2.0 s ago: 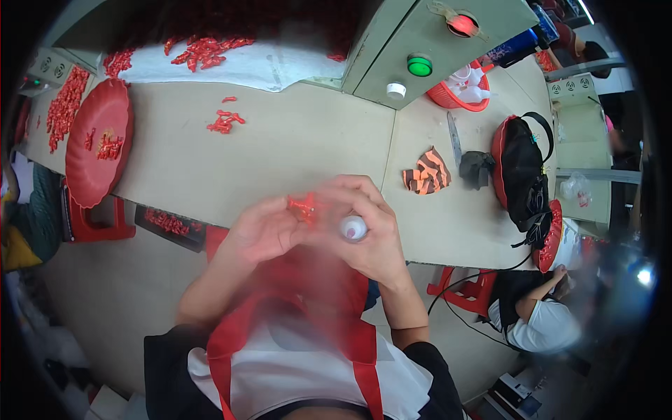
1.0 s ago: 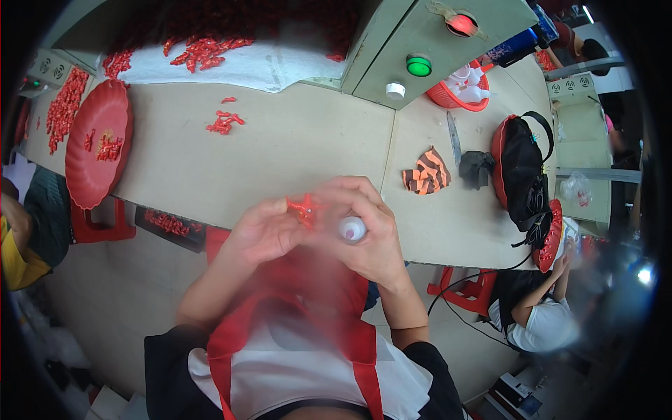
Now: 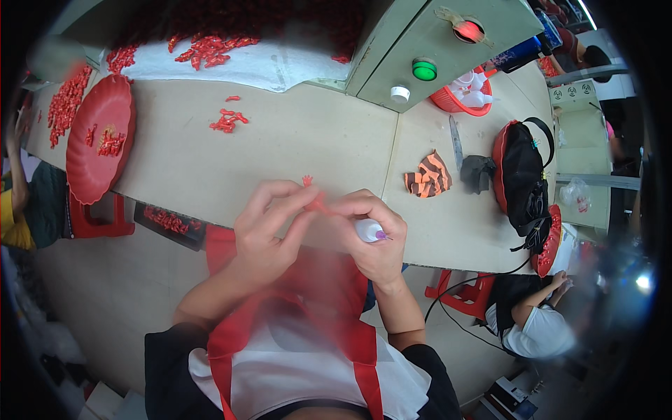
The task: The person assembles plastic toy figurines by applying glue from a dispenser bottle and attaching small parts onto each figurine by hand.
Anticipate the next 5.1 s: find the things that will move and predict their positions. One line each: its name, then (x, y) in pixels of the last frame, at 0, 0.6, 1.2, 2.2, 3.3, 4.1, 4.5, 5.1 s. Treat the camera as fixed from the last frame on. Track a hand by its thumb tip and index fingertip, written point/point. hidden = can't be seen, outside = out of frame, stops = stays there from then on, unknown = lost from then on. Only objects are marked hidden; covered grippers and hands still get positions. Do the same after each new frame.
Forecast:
white glue bottle with purple needle tip: (369, 230) (386, 223) (366, 229) (366, 211) (375, 249) (377, 250) (378, 248) (315, 103)
red plastic figurine: (314, 199) (146, 115) hidden hidden hidden hidden hidden hidden
red plastic figurine: hidden hidden hidden (314, 180) (312, 185) (314, 187) (311, 184) (253, 165)
left hand: (307, 210)/(314, 190) (147, 124)/(140, 108) (230, 40)/(211, 41) (304, 179)/(317, 160) (297, 181)/(311, 165) (299, 182)/(315, 165) (298, 178)/(313, 162) (239, 164)/(255, 148)
right hand: (334, 218)/(336, 210) (352, 215)/(357, 196) (334, 219)/(337, 202) (343, 220)/(363, 178) (363, 247)/(379, 222) (363, 246)/(378, 220) (361, 246)/(379, 219) (294, 113)/(300, 99)

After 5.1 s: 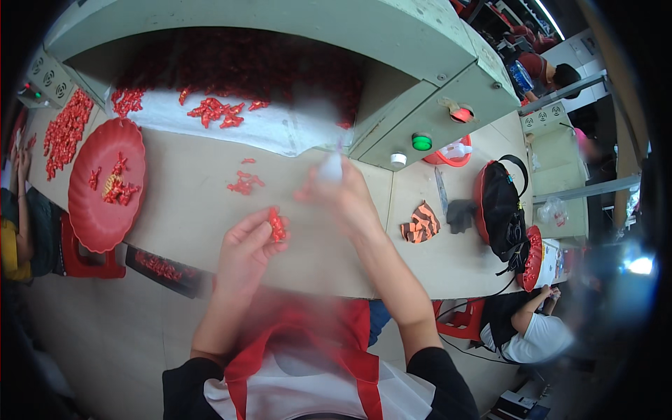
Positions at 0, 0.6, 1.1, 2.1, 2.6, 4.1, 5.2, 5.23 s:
white glue bottle with purple needle tip: (331, 170) (320, 121) (379, 233) (383, 275) (389, 253) (386, 212) (378, 215) (378, 215)
red plastic figurine: (276, 225) (251, 224) (313, 234) (339, 249) (337, 263) (328, 230) stops
small red figurine arm: hidden hidden (335, 232) (351, 253) (350, 260) hidden hidden hidden
left hand: (265, 225)/(276, 209) (239, 224)/(249, 207) (301, 231)/(312, 217) (330, 255)/(338, 240) (331, 266)/(345, 251) (320, 231)/(335, 216) (318, 225)/(325, 213) (319, 226)/(327, 214)
right hand: (314, 179)/(317, 166) (313, 128)/(318, 117) (348, 240)/(340, 232) (359, 265)/(363, 256) (359, 265)/(360, 257) (370, 233)/(372, 225) (362, 232)/(362, 223) (362, 233)/(362, 223)

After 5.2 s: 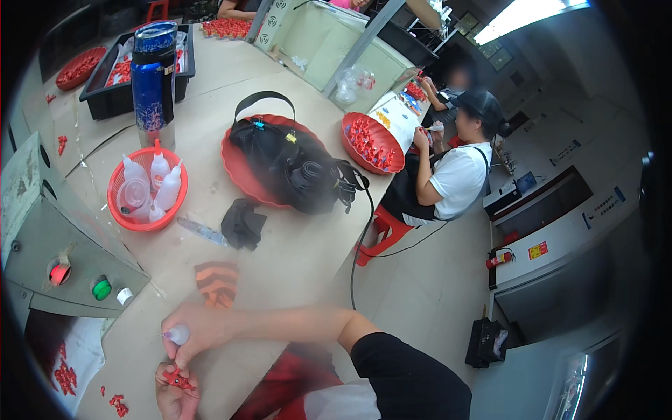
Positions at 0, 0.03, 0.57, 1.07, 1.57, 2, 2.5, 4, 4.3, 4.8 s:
white glue bottle with purple needle tip: (178, 335) (178, 335) (181, 335) (180, 336) (182, 339) (181, 338) (180, 339) (184, 338) (191, 329) (189, 328)
red plastic figurine: (178, 380) (178, 380) (181, 380) (181, 383) (186, 387) (185, 386) (184, 388) (182, 383) (180, 372) (184, 367)
left hand: (168, 384)/(164, 364) (169, 385)/(165, 364) (180, 391)/(172, 365) (182, 395)/(170, 371) (180, 395)/(172, 372) (178, 394)/(171, 372) (178, 396)/(171, 375) (177, 391)/(172, 367) (179, 381)/(178, 356) (176, 377)/(177, 353)

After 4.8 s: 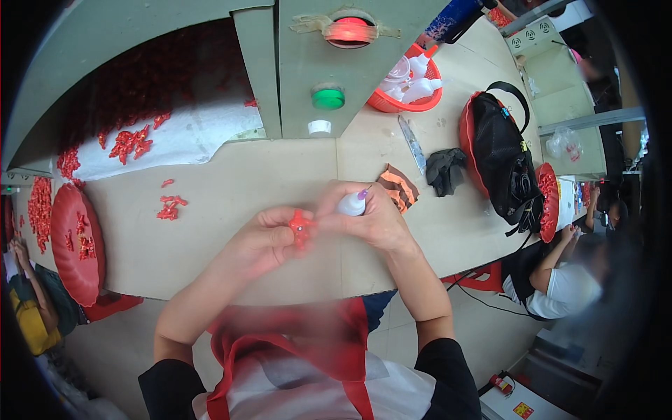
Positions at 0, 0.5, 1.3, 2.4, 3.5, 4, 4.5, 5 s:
white glue bottle with purple needle tip: (352, 204) (330, 195) (336, 198) (359, 252) (352, 249) (353, 247) (346, 216) (170, 163)
red plastic figurine: (300, 229) (271, 217) (273, 223) (277, 192) (280, 194) (270, 200) (261, 205) (205, 264)
small red figurine arm: (167, 183) (167, 183) (167, 183) (167, 183) (167, 183) (167, 183) (167, 183) (209, 212)
left hand: (283, 231)/(305, 213) (255, 215)/(274, 200) (262, 225)/(278, 205) (285, 209)/(277, 182) (285, 212)/(278, 186) unknown
right hand: (320, 224)/(324, 217) (307, 218)/(306, 210) (311, 226)/(311, 218) (339, 249)/(348, 224) (331, 247)/(338, 224) (332, 245)/(338, 222) (330, 226)/(329, 195) (178, 173)/(181, 159)

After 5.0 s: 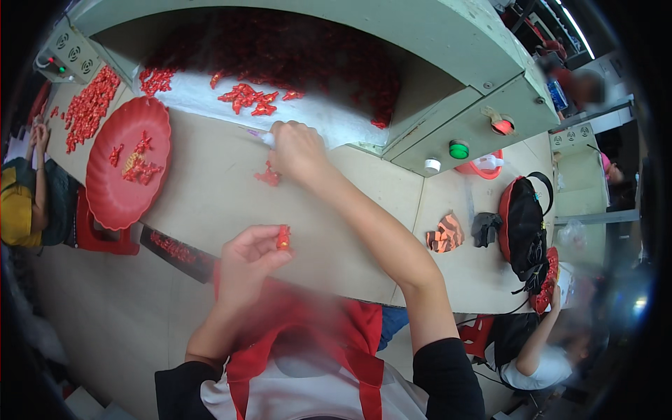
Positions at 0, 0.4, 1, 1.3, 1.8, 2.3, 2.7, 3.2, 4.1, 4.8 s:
white glue bottle with purple needle tip: (268, 139) (407, 231) (421, 259) (424, 257) (426, 236) (426, 231) (421, 231) (419, 227) (409, 233) (429, 228)
red plastic figurine: (284, 238) (323, 233) (364, 237) (376, 226) (380, 212) (378, 214) (375, 216) (381, 222) (381, 224) (372, 213)
small red figurine arm: (320, 193) (371, 238) (385, 245) (396, 236) (397, 218) (395, 219) (392, 220) hidden hidden hidden
orange and brown striped cloth: (445, 234) (445, 234) (445, 234) (445, 234) (445, 234) (445, 234) (445, 234) (445, 234) (445, 234) (442, 213)
left hand: (283, 255)/(279, 231) (322, 249)/(323, 225) (361, 249)/(367, 224) (374, 236)/(385, 215) (380, 223)/(388, 203) (376, 224)/(385, 205) (373, 227)/(380, 206) (383, 236)/(386, 215) (376, 221)/(383, 222) (359, 187)/(378, 203)
right hand: (273, 151)/(279, 140) (376, 241)/(377, 235) (387, 254)/(385, 246) (394, 247)/(397, 239) (396, 230)/(401, 224) (397, 226)/(396, 221) (392, 228)/(396, 223) (387, 237)/(395, 228) (381, 238)/(393, 232) (422, 235)/(433, 227)

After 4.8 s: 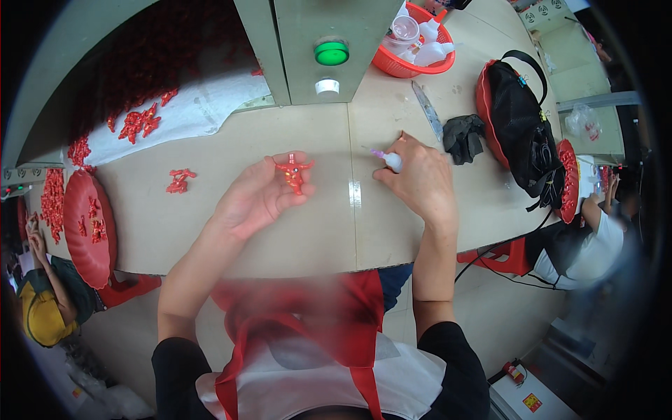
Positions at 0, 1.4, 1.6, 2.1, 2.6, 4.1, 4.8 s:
white glue bottle with purple needle tip: (392, 161) (384, 175) (355, 194) (375, 180) (400, 157) (379, 139) (344, 178)
red plastic figurine: (294, 173) (310, 185) (304, 169) (305, 184) (296, 172) (264, 163) (270, 167)
orange and brown striped cloth: (402, 138) (336, 186) (336, 178) (337, 159) (373, 143) hidden (411, 138)
left hand: (261, 153)/(302, 158) (319, 202)/(312, 173) (315, 198)/(313, 172) (313, 196)/(305, 173) (281, 163)/(306, 165) (239, 150)/(273, 144) (273, 176)/(276, 157)
right hand: (385, 173)/(397, 159) (345, 184)/(347, 172) (326, 196)/(327, 189) (351, 177)/(351, 165) (383, 153)/(385, 141) (380, 143)/(387, 131) (322, 178)/(326, 170)

